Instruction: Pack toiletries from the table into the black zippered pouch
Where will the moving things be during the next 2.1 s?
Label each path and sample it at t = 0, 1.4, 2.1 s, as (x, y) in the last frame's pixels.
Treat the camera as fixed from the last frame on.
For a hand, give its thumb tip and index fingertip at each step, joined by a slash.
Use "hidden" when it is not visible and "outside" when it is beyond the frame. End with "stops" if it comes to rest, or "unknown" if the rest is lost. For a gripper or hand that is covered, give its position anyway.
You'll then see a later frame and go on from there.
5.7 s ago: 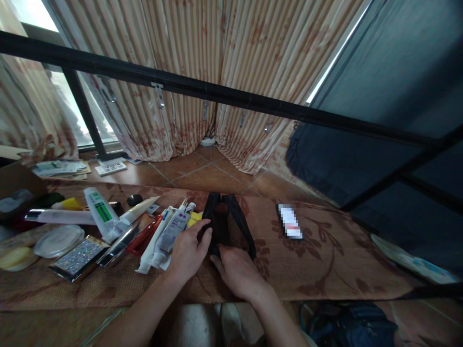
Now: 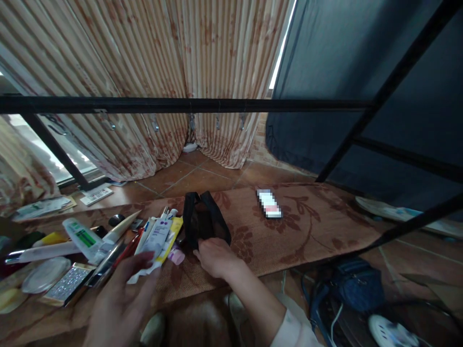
left hand: (168, 258)/(164, 245) (188, 239)/(185, 223) (227, 294)/(227, 259)
right hand: (195, 252)/(200, 252) (187, 248)/(190, 228) (190, 237)/(191, 243)

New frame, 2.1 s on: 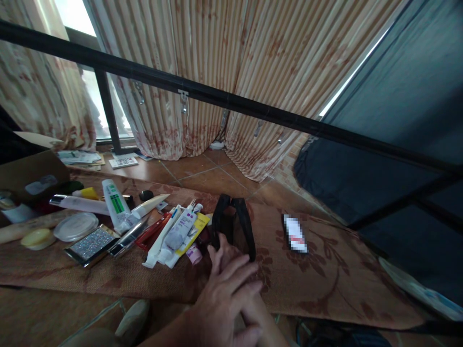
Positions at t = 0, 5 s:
left hand: (256, 327)/(264, 286) (251, 311)/(260, 288)

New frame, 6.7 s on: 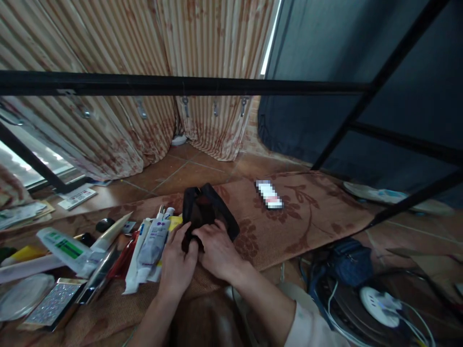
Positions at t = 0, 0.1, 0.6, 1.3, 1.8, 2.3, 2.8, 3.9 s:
left hand: (193, 239)/(192, 224) (190, 240)/(190, 225) (193, 237)/(191, 224) (217, 261)/(203, 230) (224, 285)/(206, 230) (223, 288)/(206, 231) (220, 281)/(213, 233) (214, 282)/(212, 233)
right hand: (198, 249)/(192, 238) (197, 254)/(193, 242) (206, 250)/(200, 242) (198, 247)/(196, 253) (197, 243)/(194, 246) (195, 247)/(194, 241) stops

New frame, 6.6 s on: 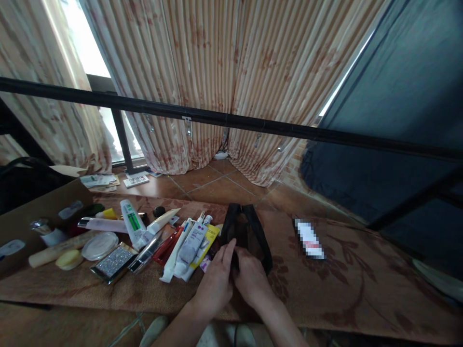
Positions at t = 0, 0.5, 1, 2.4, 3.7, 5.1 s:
left hand: (224, 277)/(235, 240) (223, 262)/(230, 236) (226, 267)/(239, 250) stops
right hand: (238, 264)/(230, 252) (243, 266)/(236, 265) (239, 265)/(234, 257) stops

